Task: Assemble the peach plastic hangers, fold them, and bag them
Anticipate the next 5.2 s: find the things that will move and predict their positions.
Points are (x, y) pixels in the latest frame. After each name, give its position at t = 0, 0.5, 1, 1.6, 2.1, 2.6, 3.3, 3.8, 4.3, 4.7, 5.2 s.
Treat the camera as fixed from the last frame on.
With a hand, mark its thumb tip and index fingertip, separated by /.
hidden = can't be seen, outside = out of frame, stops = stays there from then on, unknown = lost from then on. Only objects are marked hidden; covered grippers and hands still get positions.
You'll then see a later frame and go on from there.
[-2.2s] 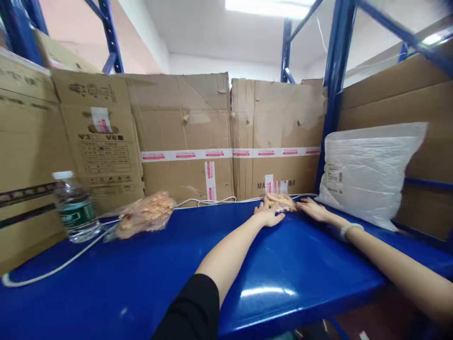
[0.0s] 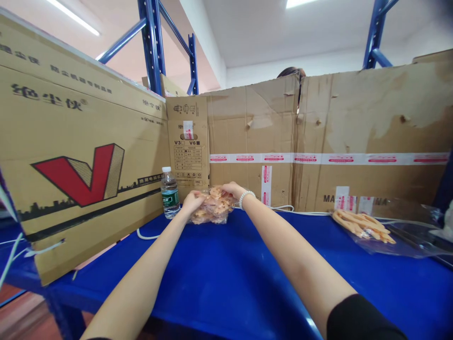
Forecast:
clear plastic bag: (212, 201) (212, 200) (213, 201) (218, 186) (275, 231) (289, 261) (301, 268) (294, 272) (286, 264) (288, 270) (285, 265)
folded peach plastic hanger: hidden hidden hidden (225, 176) (278, 210) (284, 240) (287, 245) (282, 246) (280, 246) (275, 244) (279, 246)
peach plastic hanger with hook: hidden hidden hidden (206, 183) (271, 216) (275, 249) (282, 260) (273, 263) (278, 271) stops
left hand: (204, 198)/(201, 194) (206, 197)/(203, 190) (207, 195)/(204, 195) (219, 190)/(212, 188) (269, 228)/(259, 222) (282, 280)/(277, 256) (266, 244)/(275, 230) (255, 245)/(262, 237) (251, 241)/(252, 237) (257, 245)/(257, 240) (256, 243)/(254, 238)

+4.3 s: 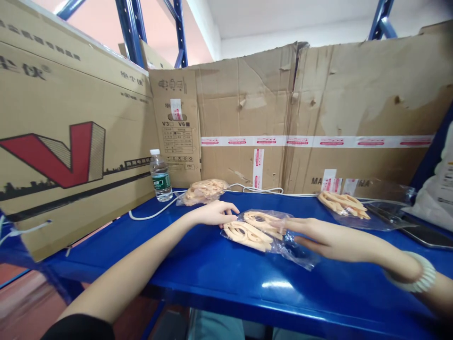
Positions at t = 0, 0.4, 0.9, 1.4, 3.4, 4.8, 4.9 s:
clear plastic bag: (269, 238) (270, 243) (269, 240) (269, 241) (281, 238) (268, 239) (268, 239)
folded peach plastic hanger: (263, 223) (260, 221) (263, 223) (267, 224) (297, 201) (286, 208) (286, 208)
peach plastic hanger with hook: (248, 236) (248, 236) (248, 236) (248, 236) (248, 236) (263, 253) (264, 253)
right hand: (296, 241)/(272, 226) (277, 244)/(256, 226) (274, 232)/(254, 222) (275, 234)/(266, 223) (301, 198)/(296, 196) (279, 251)/(278, 252) (280, 255)/(285, 256)

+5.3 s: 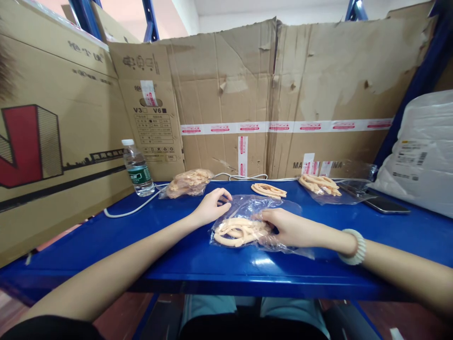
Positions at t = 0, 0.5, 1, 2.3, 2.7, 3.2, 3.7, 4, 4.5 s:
clear plastic bag: (255, 223) (262, 224) (264, 223) (252, 214) (233, 189) (211, 173) (199, 163) (201, 166) (192, 172)
peach plastic hanger with hook: (242, 231) (241, 230) (240, 230) (252, 198) (266, 155) (285, 159) (262, 192) (260, 194) (252, 199)
left hand: (228, 205)/(230, 202) (231, 202)/(230, 198) (229, 201)/(230, 198) (221, 192)/(219, 188) (207, 185)/(208, 181) (184, 168)/(185, 162) (186, 168)/(184, 162) (209, 178)/(206, 168) (218, 187)/(223, 175)

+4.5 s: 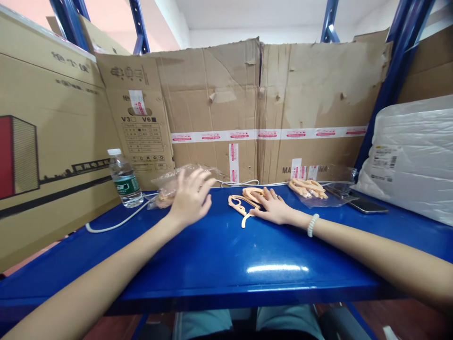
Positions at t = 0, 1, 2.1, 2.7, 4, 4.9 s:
peach plastic hanger with hook: (244, 205) (226, 199) (232, 225) (233, 217) (231, 233) (234, 246)
small peach hanger end piece: hidden hidden hidden hidden (275, 220) (253, 256)
left hand: (209, 196)/(214, 183) (219, 209)/(221, 198) (231, 246)/(236, 226) (225, 220)/(227, 218) (241, 216)/(240, 221) (239, 231)/(234, 238)
right hand: (249, 211)/(251, 192) (230, 209)/(232, 206) (259, 213)/(256, 208) (262, 236)/(251, 233) (251, 223)/(245, 222) (252, 233)/(248, 236)

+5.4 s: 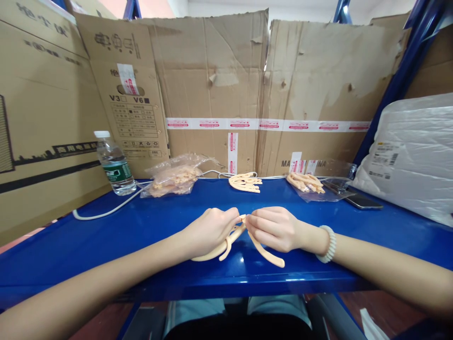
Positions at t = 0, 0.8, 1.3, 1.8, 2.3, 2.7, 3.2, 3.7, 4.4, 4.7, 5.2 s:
peach plastic hanger with hook: (230, 238) (229, 223) (227, 223) (227, 220) (230, 208) (229, 211) (229, 212) (229, 213) (229, 214) (229, 214) (237, 214)
small peach hanger end piece: (266, 251) (275, 207) (275, 206) (275, 206) hidden hidden hidden hidden (277, 208) (278, 204) (277, 201)
curved peach hanger arm: hidden (241, 218) (239, 211) (245, 207) (268, 205) (268, 204) (273, 201) (262, 208) (266, 203) stops
left hand: (238, 220)/(231, 232) (233, 200)/(239, 202) (219, 189)/(236, 200) (218, 185)/(229, 201) (241, 204)/(235, 211) (237, 203)/(231, 214) (229, 201)/(230, 212) (232, 200)/(231, 212) (235, 203)/(233, 215) (236, 205)/(234, 213) (242, 213)/(242, 202)
right hand: (254, 236)/(257, 240) (276, 212)/(270, 189) (243, 244)/(239, 245) (240, 234)/(241, 235) (246, 221)/(249, 223) (244, 227)/(250, 228) (256, 213)/(250, 212) (261, 221)/(259, 228) (276, 219)/(269, 207) (276, 210)/(273, 203) (255, 230)/(243, 226)

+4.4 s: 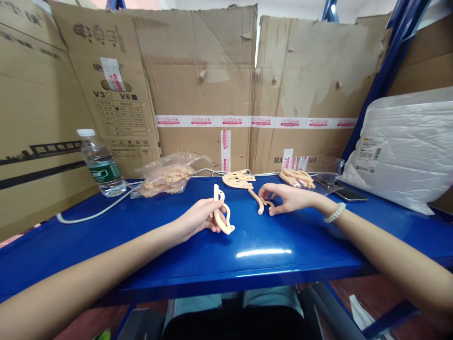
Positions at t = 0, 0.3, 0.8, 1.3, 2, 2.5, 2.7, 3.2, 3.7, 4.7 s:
peach plastic hanger with hook: (222, 212) (222, 211) (230, 211) (229, 212) (230, 207) (229, 216) (225, 218) (221, 225) (214, 218) (218, 223)
small peach hanger end piece: hidden hidden hidden hidden hidden (265, 220) (264, 227) (253, 220) (264, 215) (263, 199)
left hand: (227, 200)/(226, 212) (229, 202)/(227, 210) (235, 210)/(234, 199) (233, 208)/(233, 199) (226, 206)/(231, 199) (222, 210)/(232, 198) (225, 212)/(236, 201) (228, 213)/(227, 219) (226, 198)/(228, 199) (229, 205)/(217, 201)
right hand: (269, 214)/(262, 203) (268, 206)/(265, 199) (248, 226)/(236, 222) (249, 231)/(241, 230) (250, 207)/(242, 198) (245, 201)/(245, 204) (242, 209)/(242, 222) (238, 218)/(243, 231) (252, 197)/(247, 211) (260, 203)/(247, 200)

